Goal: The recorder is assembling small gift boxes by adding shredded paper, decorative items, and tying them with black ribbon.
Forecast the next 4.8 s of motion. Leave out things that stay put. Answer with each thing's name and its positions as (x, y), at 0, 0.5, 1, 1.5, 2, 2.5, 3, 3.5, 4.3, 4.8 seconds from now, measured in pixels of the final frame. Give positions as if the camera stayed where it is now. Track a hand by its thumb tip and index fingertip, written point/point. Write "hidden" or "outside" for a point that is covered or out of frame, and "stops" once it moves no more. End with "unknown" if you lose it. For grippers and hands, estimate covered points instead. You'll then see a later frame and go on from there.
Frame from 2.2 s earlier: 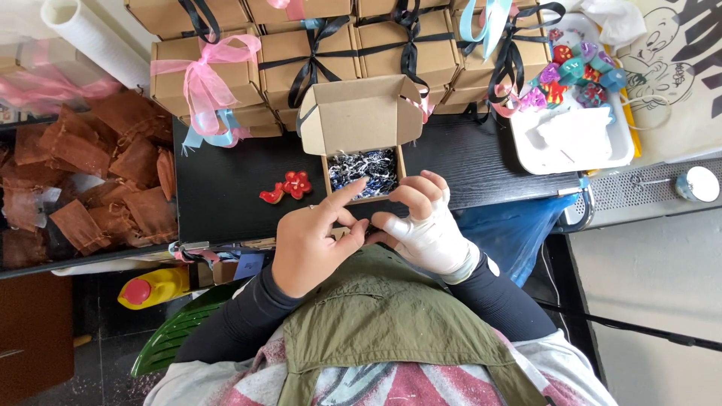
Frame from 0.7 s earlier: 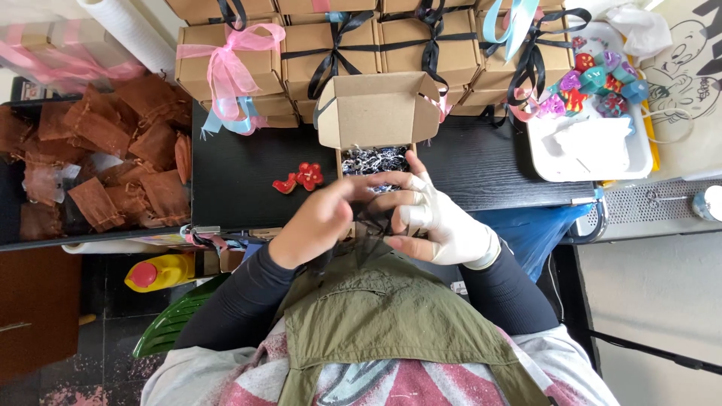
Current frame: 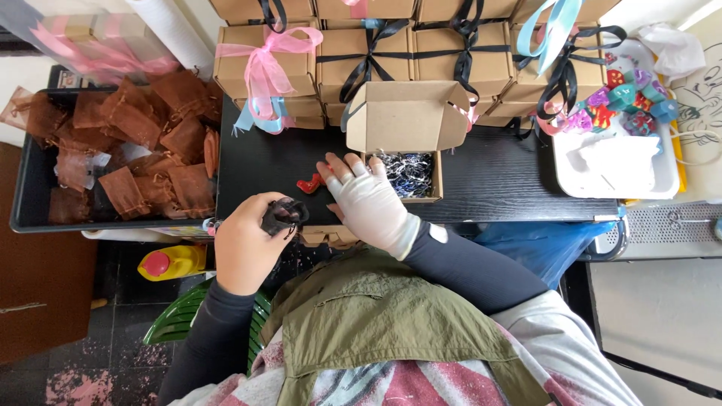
red flower-shaped ornament: (341, 180) (340, 180) (401, 226) (417, 225) (404, 223) (437, 229) (423, 259) (411, 256) (412, 254) (416, 221)
black organza drawstring pouch: (284, 214) (295, 215) (363, 223) (393, 223) (396, 228) (423, 233) (429, 254) (414, 248) (415, 249) (419, 216)
left hand: (295, 225)/(287, 202) (298, 228)/(290, 195) (358, 232)/(365, 198) (406, 241)/(405, 201) (421, 234)/(414, 208) (434, 264)/(437, 222) (417, 254)/(433, 238) (400, 214)/(414, 234) (376, 191)/(392, 220) (405, 229)/(414, 206)
right hand: (333, 208)/(323, 162) (339, 200)/(343, 159) (390, 257)/(404, 208) (402, 263)/(414, 207) (403, 262)/(416, 242) (428, 266)/(450, 246) (447, 260)/(468, 244) (434, 242)/(443, 237) (460, 281)/(487, 275) (445, 225)/(454, 189)

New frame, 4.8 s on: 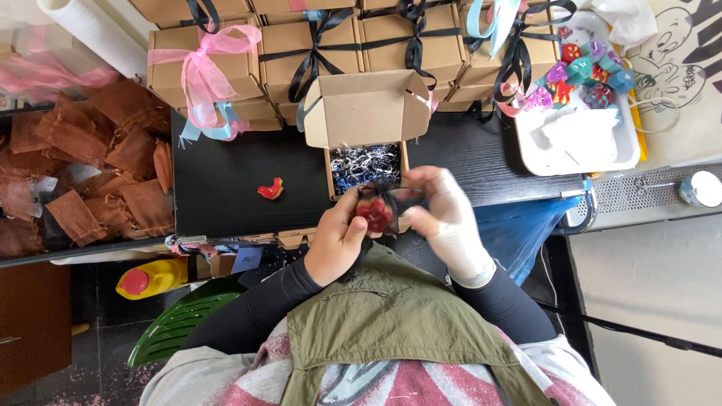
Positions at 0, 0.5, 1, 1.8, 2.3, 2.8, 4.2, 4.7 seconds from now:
red flower-shaped ornament: (373, 213) (371, 177) (361, 180) (369, 180) stops
small red bird-shaped ornament: (271, 189) (271, 189) (271, 189) (270, 187) (350, 220) (374, 226) (391, 223) (400, 245)
black organza drawstring pouch: (376, 208) (372, 171) (363, 175) (371, 175) stops
black organza drawstring pouch: (352, 268) hidden hidden hidden hidden hidden (371, 190) (377, 212)
left hand: (363, 222)/(376, 196) (342, 204)/(339, 187) (337, 199)/(339, 195) (292, 196)/(261, 175) (354, 228)/(347, 210) (394, 242)/(369, 217) (335, 190)/(358, 161) (361, 235)/(336, 163)
right hand: (404, 213)/(410, 175) (376, 175)/(381, 142) (364, 175)/(373, 153) (378, 196)/(394, 155) (374, 243)/(373, 201) (385, 229)/(385, 220) (399, 227)/(402, 221) (409, 254)/(414, 237)

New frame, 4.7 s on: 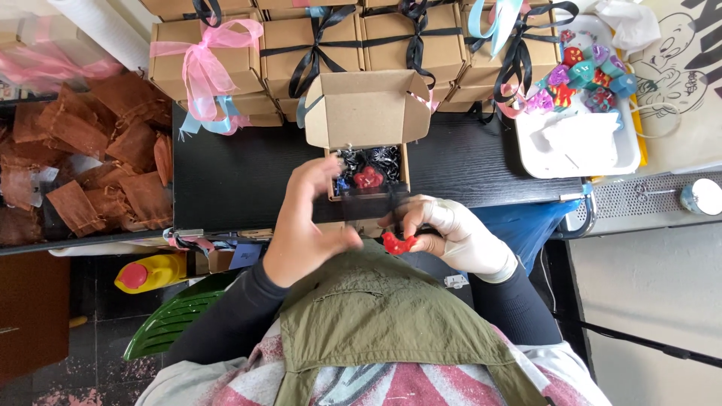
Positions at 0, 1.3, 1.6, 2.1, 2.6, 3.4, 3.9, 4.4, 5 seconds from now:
small red bird-shaped ornament: (397, 244) (363, 227) (361, 220) (358, 230) (355, 238) (340, 231) (354, 232) (344, 175) (350, 168)
black organza drawstring pouch: (375, 210) (377, 219) (374, 218) (367, 221) (363, 222) (353, 230) (357, 221) (345, 170) (346, 160)
left hand: (358, 233)/(335, 161) (383, 241)/(376, 199) (385, 244)/(374, 194) (373, 242)/(366, 197) (367, 202)/(367, 207) (333, 186)/(330, 195) (342, 194)/(336, 198) (349, 184)/(332, 157) (346, 173)/(335, 163)
right hand: (405, 253)/(411, 236) (383, 238)/(385, 221) (379, 229)/(382, 218) (377, 231)/(375, 228) (373, 233)/(375, 223) (401, 287)/(412, 259) (363, 228)/(364, 216) (352, 161)/(352, 149) (364, 157)/(360, 143)

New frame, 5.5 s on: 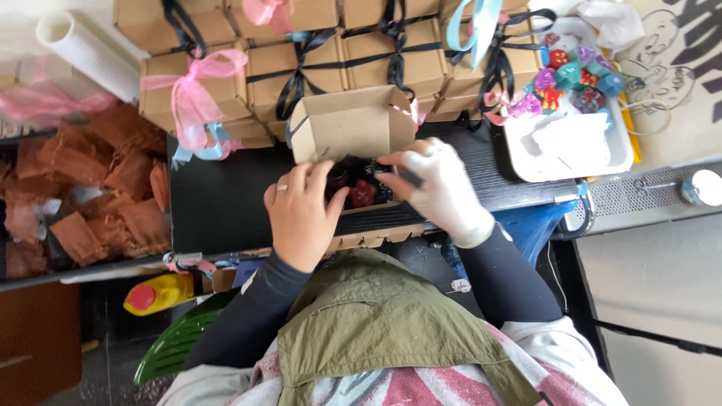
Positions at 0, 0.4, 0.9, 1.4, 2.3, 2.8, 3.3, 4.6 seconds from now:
purple, blue and red ornament: hidden hidden hidden hidden (409, 226) (390, 216) (392, 221) (357, 239)
white wiping cloth: (571, 139) (571, 139) (574, 134) (577, 129) (434, 206) (430, 187) (413, 209) (374, 254)
left hand: (344, 191)/(330, 162) (320, 197)/(298, 176) (322, 196)/(302, 175) (323, 197)/(304, 172) (405, 242)/(416, 205) (391, 231)/(390, 201) (396, 227)/(389, 195) (350, 245)/(347, 235)
right hand: (380, 179)/(383, 161) (577, 59)/(586, 53) (562, 32)/(559, 45) (547, 141)/(593, 108) (442, 254)/(420, 245) (442, 202)/(448, 168) (398, 234)/(410, 215) (366, 288)/(377, 255)

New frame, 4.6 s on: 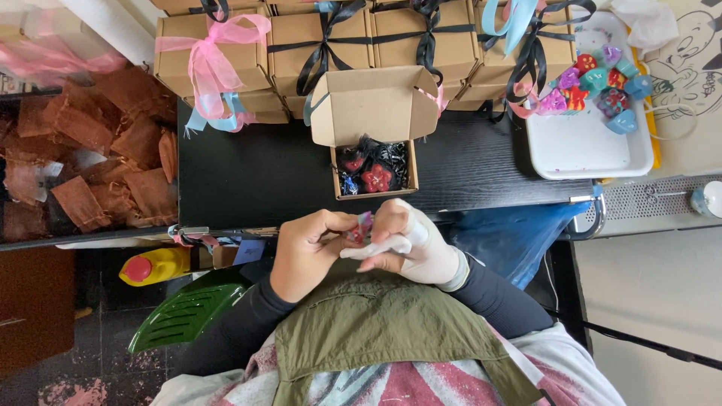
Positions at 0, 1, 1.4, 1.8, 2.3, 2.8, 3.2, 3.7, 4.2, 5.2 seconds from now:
purple, blue and red ornament: (360, 229) (372, 231) (372, 232) (377, 224) (383, 212) (386, 223) (352, 216) (376, 244) (378, 259) (397, 223)
white wiping cloth: (378, 246) (428, 224) (416, 230) (420, 244) (419, 224) (416, 247) (596, 150) (589, 154) stops
left hand: (352, 235)/(349, 225) (361, 237)/(378, 220) (371, 238)/(380, 222) (367, 236)/(371, 218) (385, 237)/(367, 205) (386, 251)/(387, 207) (352, 238)/(354, 191) (376, 266)/(384, 224) (360, 280)/(365, 211) (49, 214)/(47, 210)
right hand: (365, 279)/(379, 247) (432, 230)/(446, 220) (400, 244)/(419, 216) (395, 229)/(401, 223) (398, 225)/(418, 224) (391, 236)/(419, 236) (567, 158)/(613, 151) (476, 201)/(481, 189) (390, 264)/(370, 226) (405, 225)/(398, 208)

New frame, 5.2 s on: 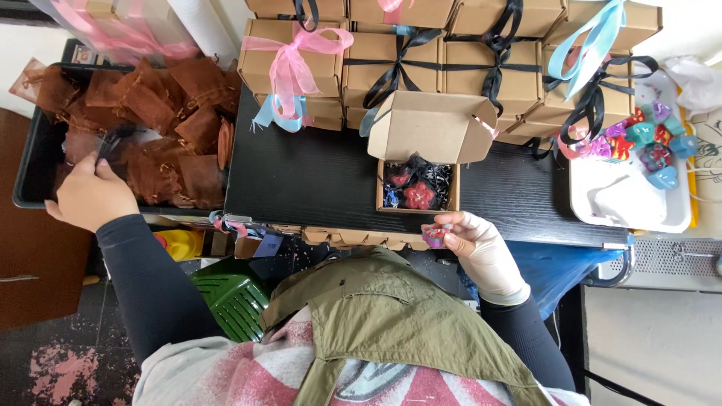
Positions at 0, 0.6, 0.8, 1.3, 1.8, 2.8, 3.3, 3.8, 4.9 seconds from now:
purple, blue and red ornament: (435, 235) (433, 238) (452, 247) (429, 236) (426, 247) (431, 266) (444, 245) hidden (409, 244)
black organza drawstring pouch: (111, 144) (340, 171) (388, 192) (399, 216) (397, 235) (408, 255) (410, 240) (419, 240) (416, 244)
left hand: (101, 171)/(99, 167) (345, 180)/(331, 169) (389, 206)/(385, 195) (391, 220)/(385, 214) (406, 245)/(396, 230) (413, 301)/(431, 211) (395, 252)/(419, 216) (404, 248)/(435, 215) (398, 216)/(426, 222)
right hand: (444, 238)/(438, 220) (440, 251)/(444, 236) (455, 262)/(461, 249) (430, 246)/(442, 238) (432, 258)/(439, 245) (435, 276)/(441, 259) (443, 260)/(457, 244) (426, 259)/(436, 244) (424, 256)/(432, 246)

